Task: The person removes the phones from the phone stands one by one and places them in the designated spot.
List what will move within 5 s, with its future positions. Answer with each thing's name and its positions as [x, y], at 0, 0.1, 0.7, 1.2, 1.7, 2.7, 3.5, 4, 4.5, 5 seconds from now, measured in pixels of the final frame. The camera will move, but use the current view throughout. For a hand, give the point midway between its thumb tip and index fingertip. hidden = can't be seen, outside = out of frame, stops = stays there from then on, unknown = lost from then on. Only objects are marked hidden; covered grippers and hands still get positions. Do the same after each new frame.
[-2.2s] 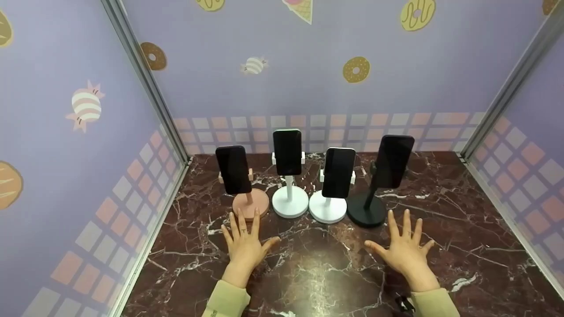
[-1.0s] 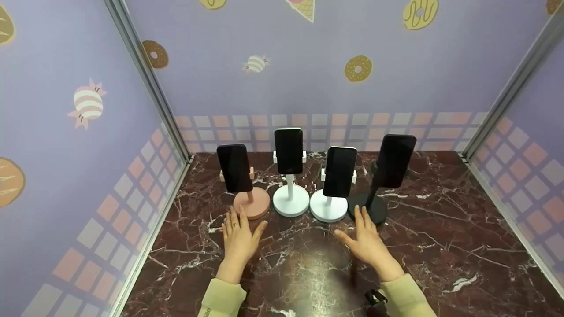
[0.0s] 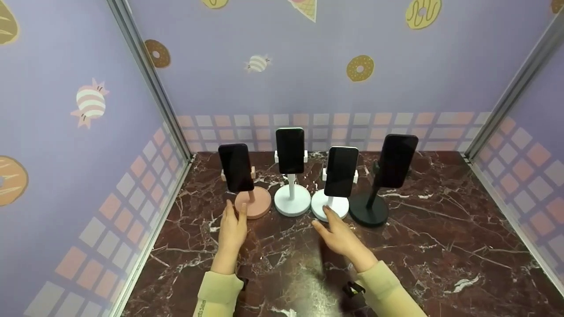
left hand: [233, 197] [231, 195] [222, 186] [215, 177] [215, 170] [220, 169] [221, 169] [222, 169] [225, 172] [226, 176]
right hand: [315, 210] [312, 209] [293, 200] [277, 183] [266, 171] [250, 166] [249, 168] [250, 168] [253, 170] [256, 174]

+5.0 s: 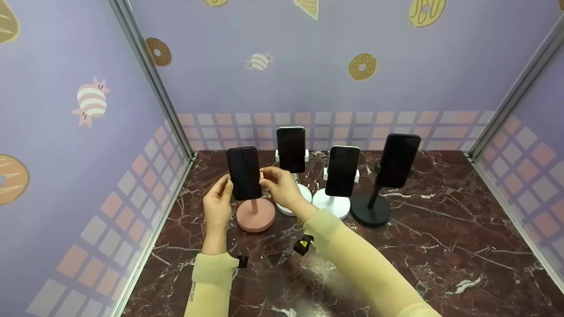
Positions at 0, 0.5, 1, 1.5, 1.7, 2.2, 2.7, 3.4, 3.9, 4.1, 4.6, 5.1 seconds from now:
pink phone stand: [254, 204] [260, 211] [276, 220] [301, 227] [307, 229] [320, 231] [322, 234] [321, 238] stops
black smartphone with dark blue edge: [245, 173] [251, 179] [270, 188] [300, 195] [310, 197] [326, 200] [328, 203] [326, 209] [326, 213] [326, 214] [325, 213] [322, 211]
left hand: [227, 175] [232, 181] [250, 190] [280, 196] [288, 197] [304, 199] [306, 202] [305, 209] stops
right hand: [257, 173] [264, 180] [283, 189] [313, 196] [322, 198] [338, 203] [339, 204] [337, 211] [336, 214] [337, 215] [337, 214] [337, 195]

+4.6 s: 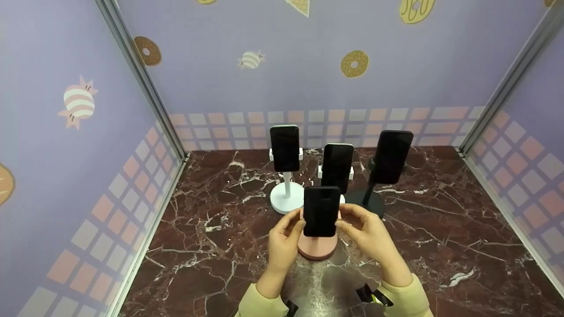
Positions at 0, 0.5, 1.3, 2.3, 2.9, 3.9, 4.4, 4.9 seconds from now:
black smartphone with dark blue edge: [321, 211] [317, 209] [317, 209] hidden hidden [310, 230] stops
right hand: [332, 212] [332, 193] [302, 189] [293, 194] [304, 188] stops

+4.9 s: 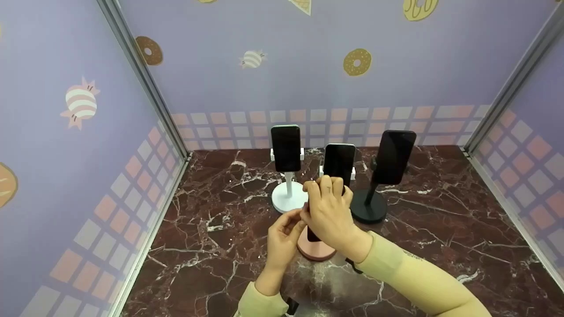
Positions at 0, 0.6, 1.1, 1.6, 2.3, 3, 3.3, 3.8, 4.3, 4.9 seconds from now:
black smartphone with dark blue edge: [312, 233] [312, 234] [313, 234] [313, 216] [312, 217] [310, 217] [309, 217] [307, 219] [311, 222] [322, 224]
right hand: [307, 191] [308, 192] [308, 194] [308, 196] [307, 198] [303, 200] [301, 201] [299, 204] [303, 205] [314, 207]

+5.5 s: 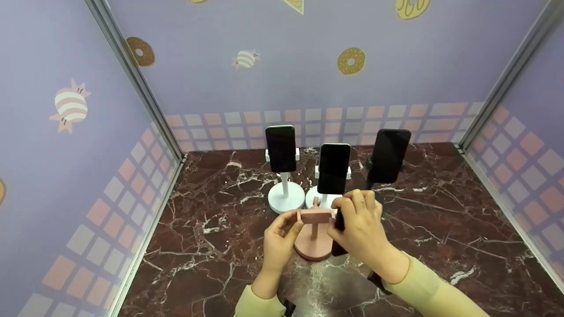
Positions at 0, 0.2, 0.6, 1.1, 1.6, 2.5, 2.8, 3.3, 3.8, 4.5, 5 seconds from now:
black smartphone with dark blue edge: [340, 225] [346, 225] [353, 228] [352, 230] [353, 257] [354, 264] stops
left hand: [298, 213] [298, 213] [298, 213] [297, 213] [298, 216] [304, 208] [307, 206] [310, 203] stops
right hand: [333, 207] [338, 208] [345, 213] [344, 217] [342, 221] [341, 230] [340, 231] [340, 233] [336, 234] stops

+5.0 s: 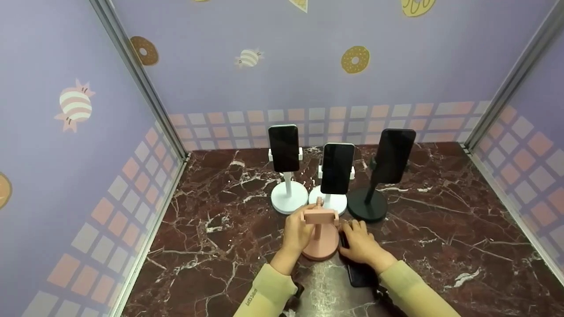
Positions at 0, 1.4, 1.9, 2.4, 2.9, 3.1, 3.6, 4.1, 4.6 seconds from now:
pink phone stand: [318, 231] [313, 227] [290, 217] [265, 204] [243, 192] stops
left hand: [315, 204] [307, 201] [282, 195] unknown

